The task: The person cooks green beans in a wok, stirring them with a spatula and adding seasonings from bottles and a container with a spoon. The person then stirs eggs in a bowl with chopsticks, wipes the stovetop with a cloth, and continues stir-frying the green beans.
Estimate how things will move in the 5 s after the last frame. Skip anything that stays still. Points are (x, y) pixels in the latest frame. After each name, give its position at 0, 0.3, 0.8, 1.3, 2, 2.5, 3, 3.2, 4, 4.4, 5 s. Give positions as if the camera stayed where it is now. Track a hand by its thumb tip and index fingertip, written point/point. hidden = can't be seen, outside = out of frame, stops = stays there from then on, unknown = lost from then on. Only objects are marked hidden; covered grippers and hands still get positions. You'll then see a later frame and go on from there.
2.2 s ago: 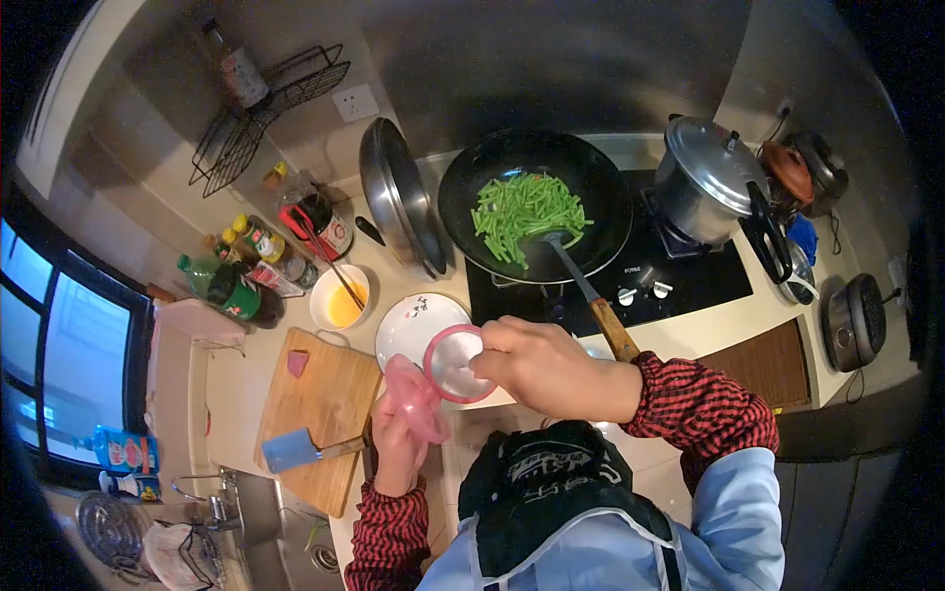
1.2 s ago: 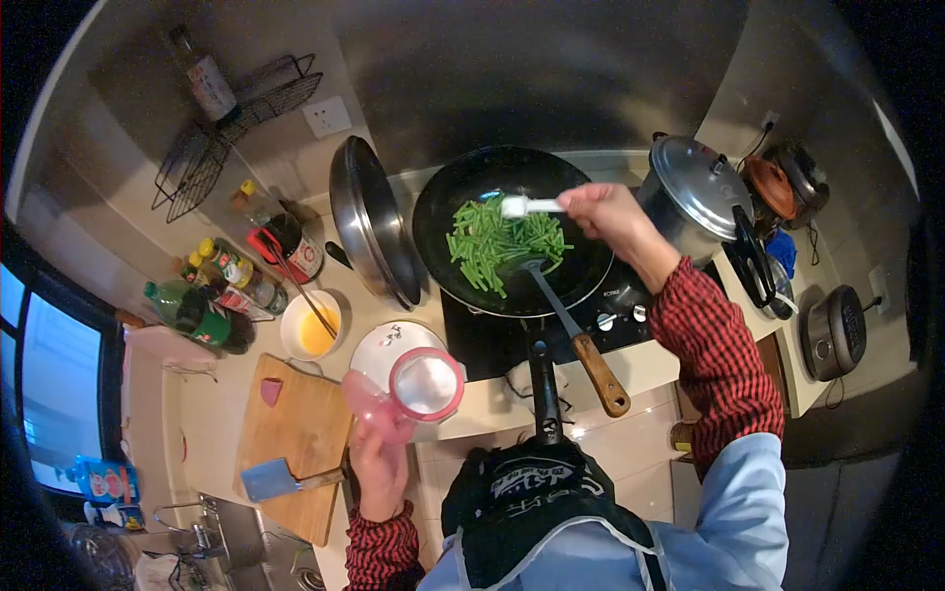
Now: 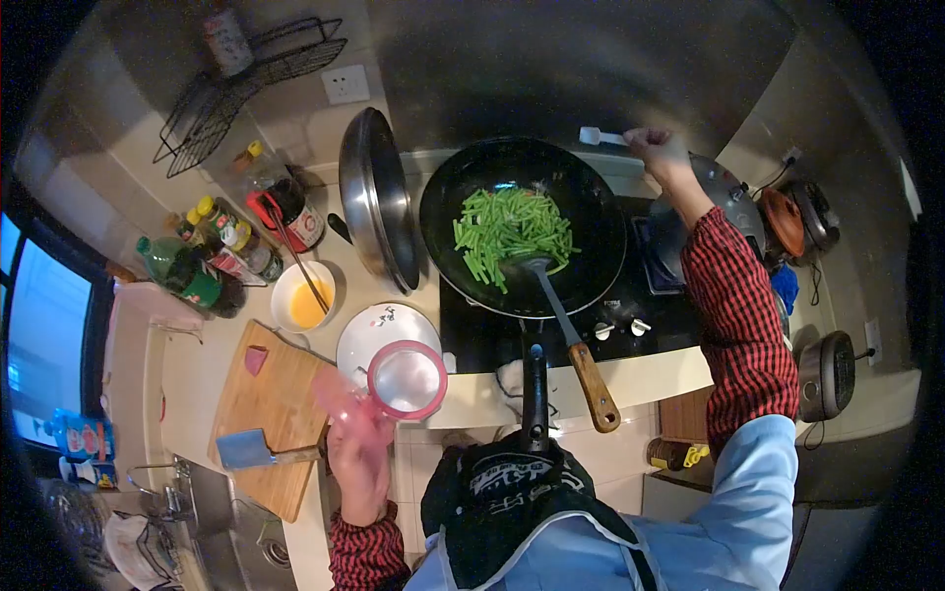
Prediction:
pink lidded salt container: (399, 384) (420, 361) (456, 350) (464, 352) (437, 356) (425, 343) (467, 304) (379, 298) (193, 103) stops
small white spoon: (602, 137) (575, 175) (483, 373) (515, 296) (548, 206) (595, 155) hidden hidden hidden hidden hidden
wooden-handled metal spatula: (570, 334) (570, 334) (570, 334) (570, 334) (570, 334) (570, 334) (570, 334) (565, 337) (653, 212) (629, 193) (614, 305)
left hand: (355, 421)/(360, 396) (372, 389)/(383, 375) (416, 360)/(420, 382) (421, 364)/(424, 383) (387, 366)/(398, 370) (377, 356)/(390, 360) (430, 337)/(424, 354) (345, 341)/(336, 351) (176, 104)/(179, 100) (514, 413)/(521, 410) (565, 432)/(558, 442)
right hand: (622, 133)/(624, 136) (611, 181)/(606, 181) (497, 362)/(491, 357) (497, 361)/(492, 355) (584, 204)/(580, 209) (618, 150)/(621, 149) (501, 334)/(495, 279) (609, 380)/(576, 381) (681, 182)/(687, 187) (663, 162)/(667, 164) (669, 339)/(654, 318)

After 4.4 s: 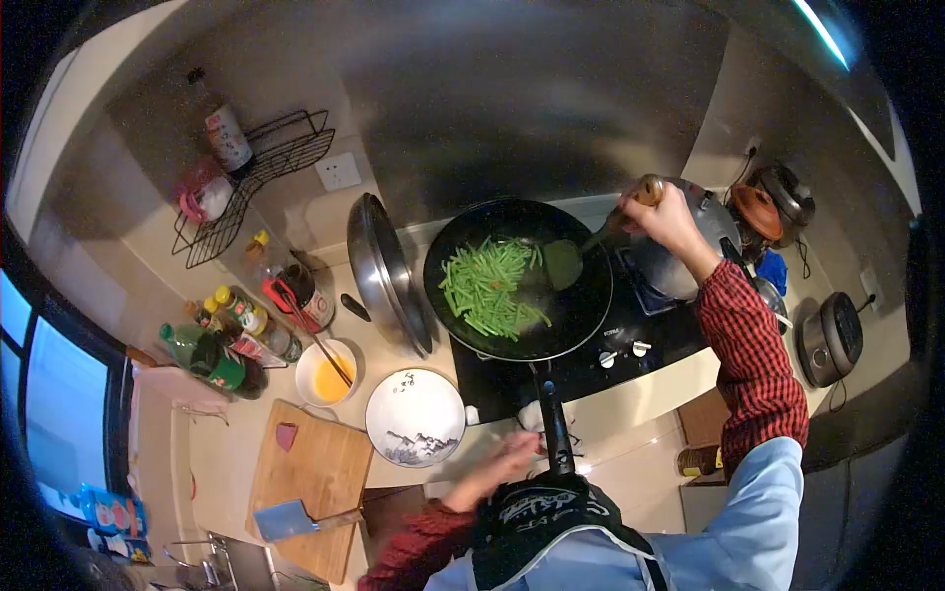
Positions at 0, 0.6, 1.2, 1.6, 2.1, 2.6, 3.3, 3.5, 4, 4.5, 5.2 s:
wooden-handled metal spatula: (601, 233) (597, 331) (595, 235) (526, 230) (620, 243) (593, 228) (580, 307) (619, 236) (540, 224) (600, 296) (582, 242)
left hand: (538, 443)/(544, 441) (586, 451)/(582, 461) (582, 463)/(579, 459) (585, 461)/(581, 464) (584, 462)/(578, 467) (581, 462)/(576, 461) (580, 463)/(576, 462) (576, 464)/(571, 462) stops
right hand: (625, 198)/(629, 199) (648, 345)/(631, 332) (624, 200)/(623, 204) (552, 186)/(555, 188) (627, 185)/(637, 193) (614, 196)/(617, 202) (614, 309)/(605, 294) (636, 212)/(636, 209) (573, 176)/(573, 179) (635, 286)/(618, 273) (618, 204)/(619, 207)

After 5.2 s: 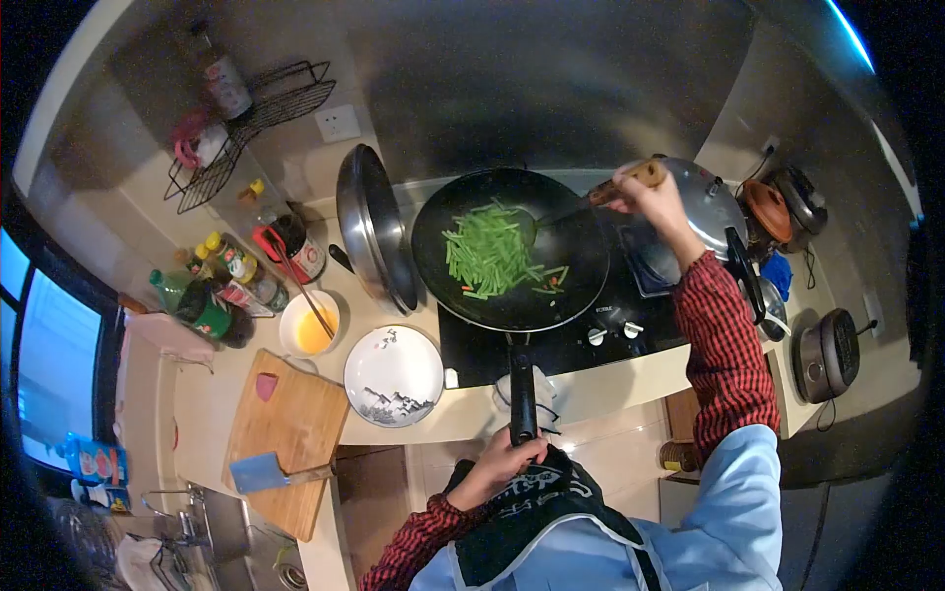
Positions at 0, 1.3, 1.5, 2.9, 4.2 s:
wooden-handled metal spatula: (576, 207) (607, 197) (559, 195) (532, 229) (528, 227)
left hand: (544, 441)/(540, 441) (546, 445)/(542, 439) (544, 444)/(541, 439) (542, 446)/(540, 441) (248, 205)/(249, 187)
right hand: (620, 173)/(620, 177) (637, 162)/(643, 172) (595, 164)/(594, 161) (564, 238)/(556, 225) (565, 232)/(571, 224)

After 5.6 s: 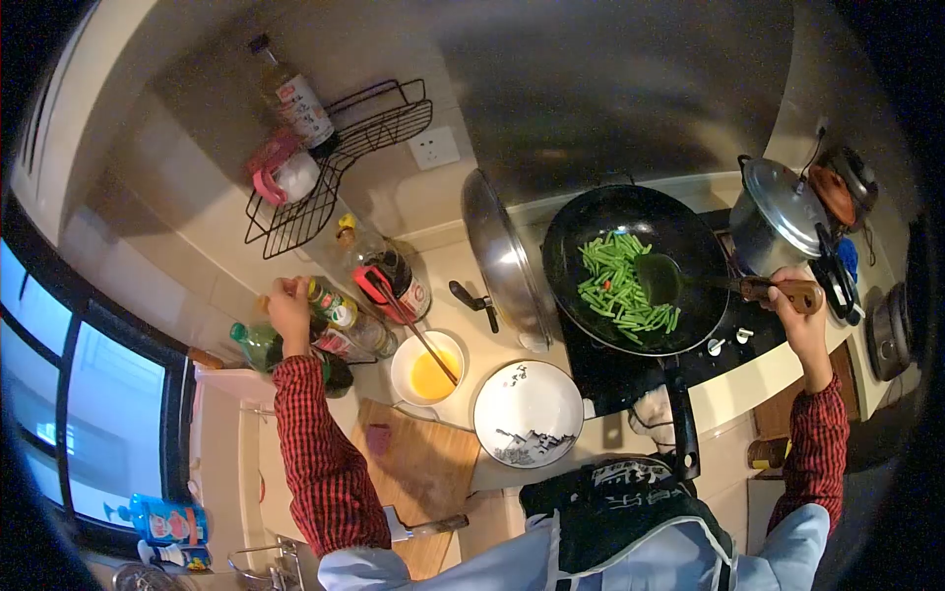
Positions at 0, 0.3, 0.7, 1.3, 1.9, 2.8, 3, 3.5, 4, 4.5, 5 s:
pair of brown chopsticks: (428, 347) (428, 347) (431, 357) (395, 379) (398, 376) stops
left hand: (306, 280)/(293, 286) (316, 280)/(293, 279) (418, 327)/(411, 334) (385, 369)/(390, 374) (394, 371)/(391, 369) (404, 366)/(391, 364) (404, 366)/(392, 365) (405, 365)/(398, 365) stops

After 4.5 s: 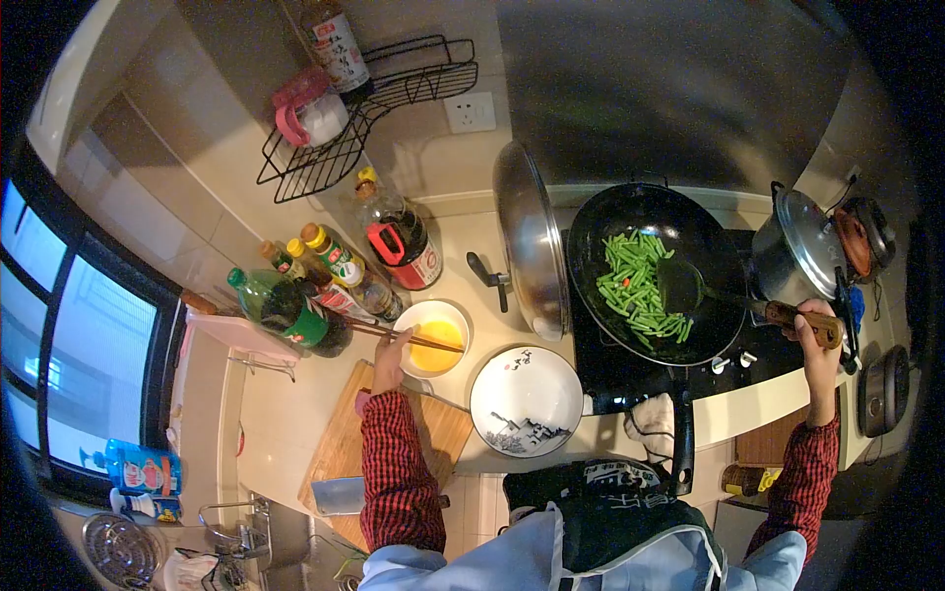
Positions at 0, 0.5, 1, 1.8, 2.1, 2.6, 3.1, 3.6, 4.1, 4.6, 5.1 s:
wooden-handled metal spatula: (743, 303) (743, 303) (742, 303) (743, 304) (743, 304) (744, 305) (756, 313) (754, 314) (785, 310) (777, 330) (788, 338)
pair of brown chopsticks: (409, 338) (407, 339) (407, 337) (408, 333) (408, 330) (436, 342) stops
large soy sauce bottle with red handle: (403, 242) (403, 242) (403, 242) (403, 242) (403, 242) (403, 242) (413, 241) (405, 228) (489, 380) (613, 422) (632, 404)
left hand: (410, 330)/(404, 326) (409, 330)/(398, 324) (409, 326)/(403, 324) (389, 328)/(387, 336) (391, 330)/(390, 333) (399, 314)/(382, 308) (414, 223)/(414, 223) (375, 237)/(386, 235) (433, 315)/(439, 347) (645, 347)/(634, 375) (670, 322)/(661, 344)
right hand: (800, 318)/(801, 309) (800, 318)/(802, 310) (800, 320)/(802, 311) (800, 317)/(801, 309) (799, 318)/(801, 310) (800, 320)/(802, 311) (799, 329)/(803, 321) (796, 326)/(799, 321) (830, 325)/(829, 320) (820, 332)/(814, 329) (823, 334)/(812, 331)

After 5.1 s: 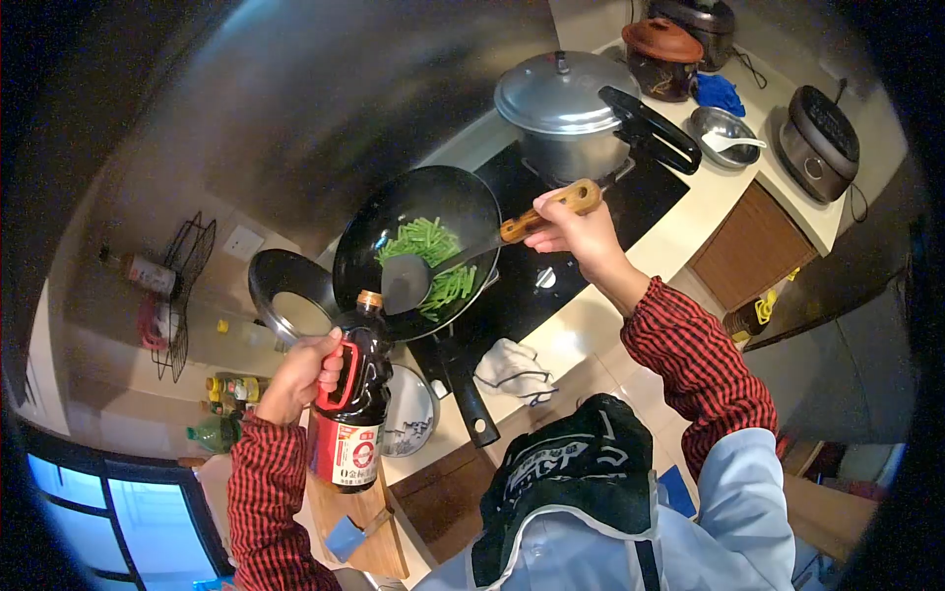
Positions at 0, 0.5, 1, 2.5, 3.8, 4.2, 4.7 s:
wooden-handled metal spatula: (487, 244) (490, 241) (473, 233) (459, 218) (374, 302) (422, 195) (299, 331)
large soy sauce bottle with red handle: (353, 399) (353, 392) (319, 395) (342, 427) (215, 362) (248, 352) (268, 349)
left hand: (337, 329)/(335, 350) (341, 322)/(339, 343) (254, 365)/(271, 390) (302, 408)/(315, 429) (185, 354)/(193, 352) (222, 342)/(229, 345) (246, 338)/(250, 341)
right hand: (540, 199)/(538, 203) (541, 196)/(538, 200) (524, 189)/(523, 193) (513, 168)/(516, 169) (410, 304)/(396, 293) (437, 155)/(444, 153) (325, 345)/(313, 334)

